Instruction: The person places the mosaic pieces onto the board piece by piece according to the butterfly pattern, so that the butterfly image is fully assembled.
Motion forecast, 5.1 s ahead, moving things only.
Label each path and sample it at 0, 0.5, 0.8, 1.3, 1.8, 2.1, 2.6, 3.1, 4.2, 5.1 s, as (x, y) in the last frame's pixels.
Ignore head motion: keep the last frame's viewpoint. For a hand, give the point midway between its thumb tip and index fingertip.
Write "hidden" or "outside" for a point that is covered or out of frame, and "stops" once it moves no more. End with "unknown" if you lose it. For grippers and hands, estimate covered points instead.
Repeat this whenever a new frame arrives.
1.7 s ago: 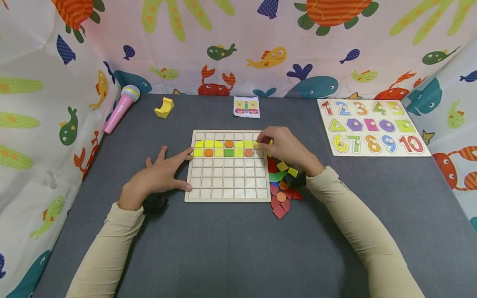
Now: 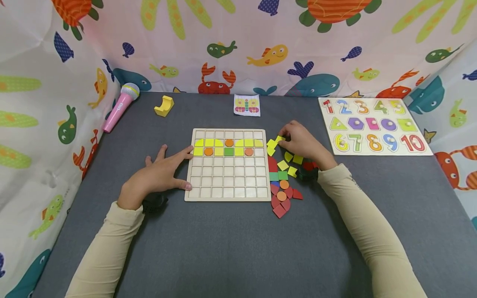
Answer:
yellow square tile: (279, 139) (277, 136) (269, 137) (261, 146) (258, 151) stops
right hand: (281, 140) (280, 134) (271, 136) (262, 144) (260, 148) (259, 149) (259, 150) (266, 148) (277, 139) (270, 148)

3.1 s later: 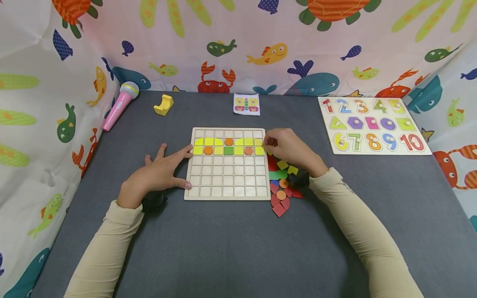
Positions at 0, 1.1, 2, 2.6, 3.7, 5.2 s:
yellow quarter-circle tile: (272, 143) (272, 143) (272, 143) (275, 144) (265, 144) (197, 159)
right hand: (265, 147) (277, 138) (270, 147) (270, 150) (266, 144) (200, 157)

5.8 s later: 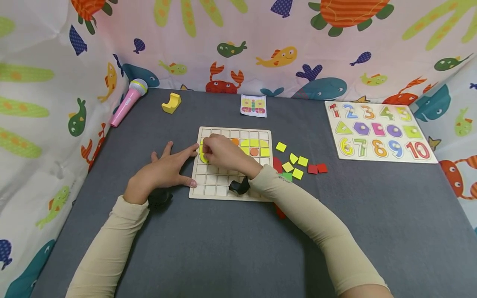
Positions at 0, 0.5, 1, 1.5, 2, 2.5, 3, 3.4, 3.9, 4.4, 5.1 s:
yellow square tile: (280, 147) (280, 147) (280, 147) (280, 147) (280, 147) (282, 146) (281, 142) (269, 140) (244, 141) (219, 152) (213, 159)
right hand: (208, 155) (209, 155) (215, 157) (241, 146) (277, 140) (283, 147) (282, 141) (270, 138) (246, 140) (222, 150) (216, 157)

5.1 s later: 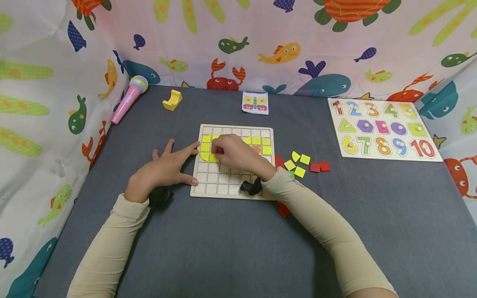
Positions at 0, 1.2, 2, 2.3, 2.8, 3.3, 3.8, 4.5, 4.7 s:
yellow square tile: (305, 159) (305, 159) (305, 159) (305, 159) (304, 154) (282, 148) (252, 149) (226, 155) (223, 157)
right hand: (217, 155) (236, 153) (293, 145) (303, 154) (304, 153) (284, 146) (257, 147) (229, 152) (227, 154)

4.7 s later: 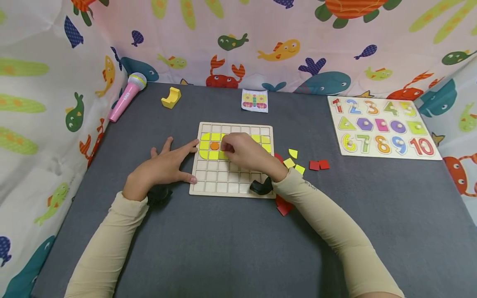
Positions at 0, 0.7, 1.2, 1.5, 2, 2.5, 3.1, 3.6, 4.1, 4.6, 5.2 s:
green square tile: (289, 173) (289, 173) (289, 173) (289, 173) (289, 173) (289, 173) (290, 173) (289, 168) (270, 150) (246, 150) (235, 156)
right hand: (226, 153) (226, 155) (237, 156) (253, 155) (279, 158) (291, 174) (292, 174) (291, 168) (273, 150) (249, 149) (238, 154)

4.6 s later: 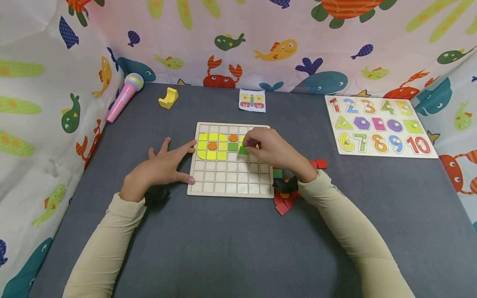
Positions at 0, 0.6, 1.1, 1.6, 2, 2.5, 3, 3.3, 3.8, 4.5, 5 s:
green square tile: (244, 150) (233, 156) stops
yellow square tile: (287, 162) (287, 162) (287, 162) (287, 162) (287, 162) (288, 162) (289, 161) (293, 159) (279, 149) (245, 154) (243, 157)
right hand: (247, 149) (236, 154) (235, 155) (247, 152) (269, 151) (289, 161) (289, 163) (295, 159) (283, 148) (249, 152) (245, 155)

